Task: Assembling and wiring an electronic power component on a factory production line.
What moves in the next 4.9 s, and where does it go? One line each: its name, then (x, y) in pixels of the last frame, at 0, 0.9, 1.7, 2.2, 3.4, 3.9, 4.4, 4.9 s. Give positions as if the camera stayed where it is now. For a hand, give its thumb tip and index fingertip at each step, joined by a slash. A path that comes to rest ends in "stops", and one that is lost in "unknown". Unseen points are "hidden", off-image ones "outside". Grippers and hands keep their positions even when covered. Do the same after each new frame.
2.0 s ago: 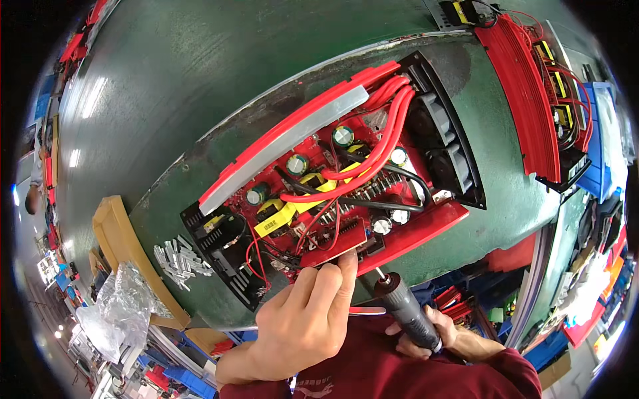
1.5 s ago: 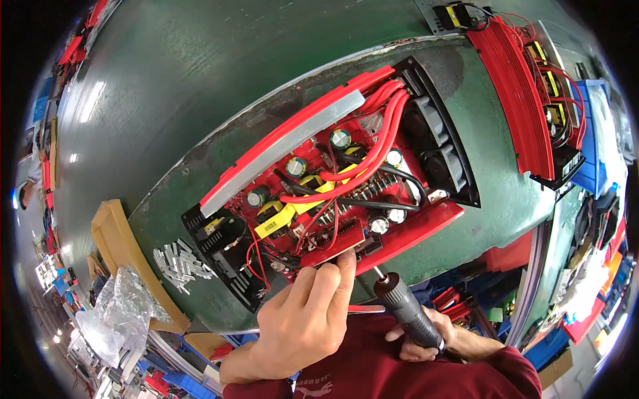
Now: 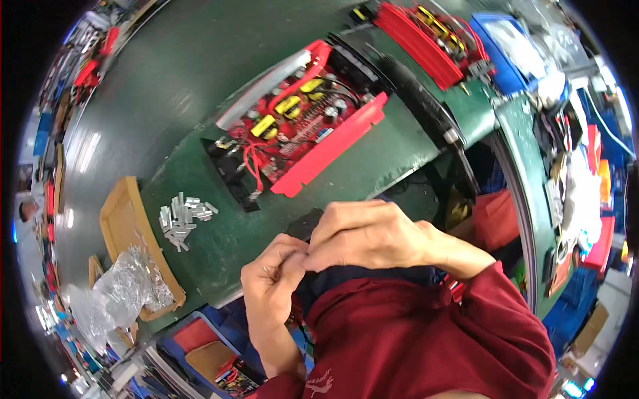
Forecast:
black electric screwdriver: (419, 100) (419, 100) (379, 213) (334, 237) (407, 211) (431, 87) stops
metal tweezers: hidden (275, 228) (198, 195) (195, 188) (264, 204) (264, 185) (231, 214) hidden
left hand: (291, 253)/(302, 260) (277, 224)/(267, 214) (215, 180)/(206, 177) (215, 174)/(204, 172) (270, 196)/(263, 192) (259, 182)/(253, 187) (225, 210)/(222, 209) (223, 252)/(218, 239)
right hand: (323, 264)/(307, 262) (343, 213)/(336, 200) (387, 250)/(386, 223) (353, 270)/(351, 243) (426, 240)/(402, 234) (488, 111)/(489, 104) (492, 107)/(495, 105) (488, 93)/(482, 83)

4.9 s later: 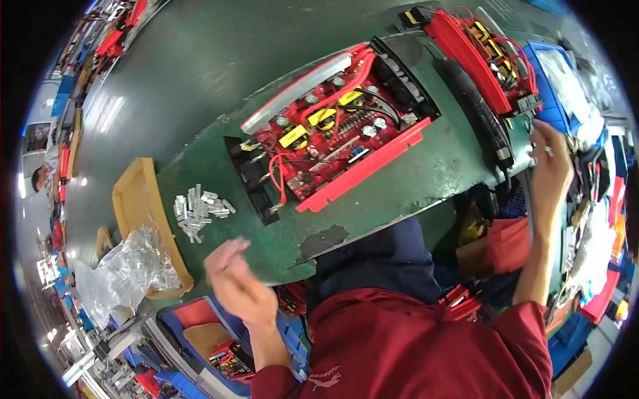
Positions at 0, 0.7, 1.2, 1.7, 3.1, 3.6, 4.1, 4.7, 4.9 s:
red open power inverter: (332, 132) (309, 120) (293, 152) (340, 130) (320, 141) (338, 126) (340, 131) stops
black electric screwdriver: (479, 112) (479, 112) (479, 112) (479, 112) (479, 112) (479, 112) (474, 117) (371, 251) (372, 254)
metal tweezers: hidden hidden hidden hidden (229, 271) (236, 258) (264, 212) (245, 199) (244, 202)
small metal clamp bar: hidden (227, 256) (227, 256) (227, 256) (263, 251) (280, 230) (311, 180) hidden hidden
left hand: (243, 251)/(240, 237) (265, 144)/(248, 155) (274, 150)/(253, 166) (328, 197)/(318, 189) (224, 275)/(222, 263) (232, 261)/(230, 252) (268, 208)/(256, 201) (260, 189)/(245, 184) (258, 190)/(242, 185)
right hand: (536, 135)/(532, 123) (382, 170)/(394, 158) (380, 154)/(388, 139) (366, 174)/(368, 144) (270, 250)/(257, 247) (336, 203)/(324, 177) (478, 156)/(493, 125) (382, 290)/(385, 254) (384, 291)/(385, 254)

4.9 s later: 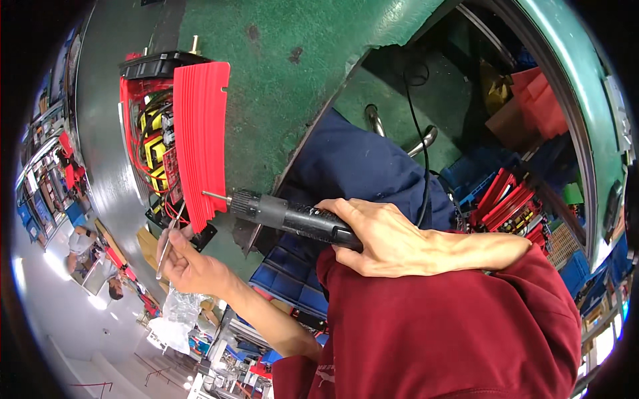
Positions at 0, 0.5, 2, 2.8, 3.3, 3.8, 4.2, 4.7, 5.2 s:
red open power inverter: (180, 145) (180, 145) (180, 145) (180, 145) (172, 141) (162, 145) (152, 149) (142, 153) (109, 156)
black electric screwdriver: (297, 219) (290, 216) (328, 215) (322, 216) (324, 212) (335, 222) (349, 227) (336, 226) (302, 216)
metal tweezers: (169, 244) (168, 234) (196, 223) (190, 244) (234, 225) (236, 231) (227, 242) (229, 235) (212, 220)
left hand: (168, 233)/(165, 231) (166, 228)/(163, 223) (199, 221)/(191, 220) (186, 234)/(173, 219) (225, 218)/(199, 195) (226, 218)/(204, 197) (220, 226)/(201, 199) (221, 227)/(202, 196) (207, 203)/(188, 189)
right hand: (342, 249)/(322, 207) (323, 218)/(315, 219) (360, 189)/(340, 247) (345, 238)/(344, 237) (350, 209)/(355, 232) (359, 219)/(355, 233) (363, 209)/(362, 279) (353, 209)/(356, 265) (331, 197)/(314, 255)

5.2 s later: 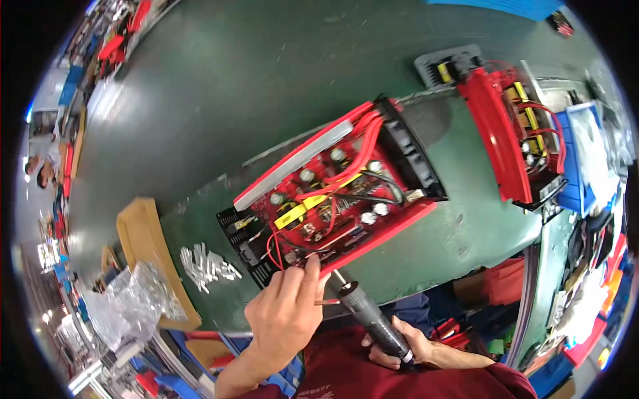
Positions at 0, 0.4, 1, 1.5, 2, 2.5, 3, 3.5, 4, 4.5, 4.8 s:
red open power inverter: (329, 195) (309, 84) (121, 146) stops
red open power inverter: (514, 135) (514, 135) (514, 135) (498, 125) (348, 228) (327, 234) (321, 248) (320, 244) (322, 247) (317, 243) (316, 241)
black electric screwdriver: (374, 321) (385, 288) (395, 271) (418, 286) (469, 259) (483, 202) stops
metal tweezers: (327, 301) (343, 204) (364, 42) (469, 114) (283, 179) (275, 309) (283, 302) (287, 291) (294, 299) (288, 298) (282, 295)
left hand: (319, 280)/(314, 260) (255, 118)/(242, 109) (378, 35)/(359, 55) (477, 118)/(451, 132) (306, 199)/(273, 204) (297, 299)/(252, 277) (302, 297)/(272, 279) (310, 303)/(271, 287) (304, 300)/(249, 267) (291, 287)/(247, 259) (292, 293)/(258, 261)
right hand: (395, 316)/(360, 347) (412, 303)/(391, 299) (421, 292)/(400, 289) (435, 312)/(415, 304) (463, 300)/(466, 280) (416, 234)/(425, 203) (400, 277)/(387, 267) (375, 281)/(368, 275) (366, 286)/(362, 281) (358, 288)/(352, 281) (363, 285)/(352, 278)

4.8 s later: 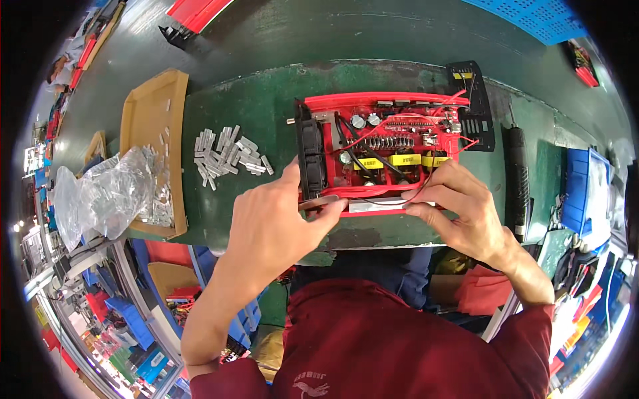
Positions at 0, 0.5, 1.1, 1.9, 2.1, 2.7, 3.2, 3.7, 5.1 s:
red open power inverter: (382, 152) (382, 146) (381, 144) (376, 136) (382, 134) (380, 147) stops
black electric screwdriver: (517, 180) (517, 180) (517, 180) (517, 180) (517, 180) (517, 180) (517, 180) (517, 180) (477, 249)
metal tweezers: (318, 202) (324, 198) (186, 179) (161, 195) (186, 201) (314, 226) (348, 239) (385, 194) (369, 211)
left hand: (332, 203)/(303, 157) (339, 188)/(316, 162) (196, 173)/(186, 168) (165, 187)/(159, 182) (162, 191)/(156, 185) (296, 228)/(290, 207) (352, 218)/(360, 218) (388, 198)/(391, 181) (362, 206)/(366, 200)
right hand: (412, 213)/(410, 199) (412, 203)/(409, 192) (445, 202)/(459, 184) (457, 186)/(464, 168) (458, 189)/(469, 172) (360, 261)/(356, 231) (412, 238)/(410, 221) (442, 225)/(442, 210) (451, 276)/(480, 256)

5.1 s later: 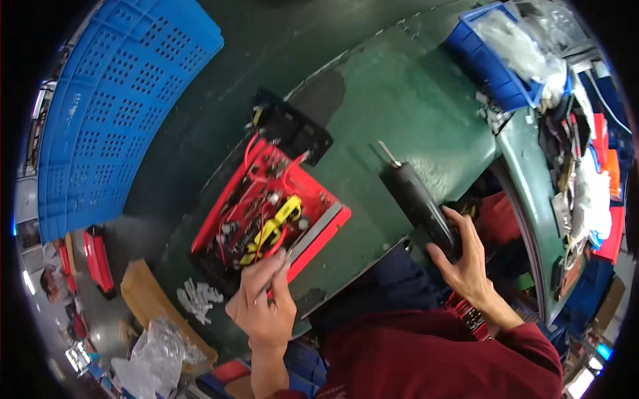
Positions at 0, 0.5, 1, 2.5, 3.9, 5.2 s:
red open power inverter: (270, 219) (270, 219) (270, 219) (270, 219) (270, 219) (274, 199)
black electric screwdriver: (424, 209) (369, 288) (372, 282) (398, 280) (415, 117) (415, 117)
metal tweezers: (285, 264) (257, 257) (259, 246) (293, 250) (231, 288) (245, 278)
left hand: (279, 264)/(274, 260) (269, 249)/(265, 242) (277, 237)/(265, 228) (303, 238)/(295, 217) (258, 279)/(219, 274) (267, 268)/(242, 264)
right hand: (425, 249)/(437, 211) (384, 311)/(377, 289) (403, 294)/(382, 283) (423, 266)/(390, 306) (423, 163)/(415, 136) (263, 324)/(263, 286)

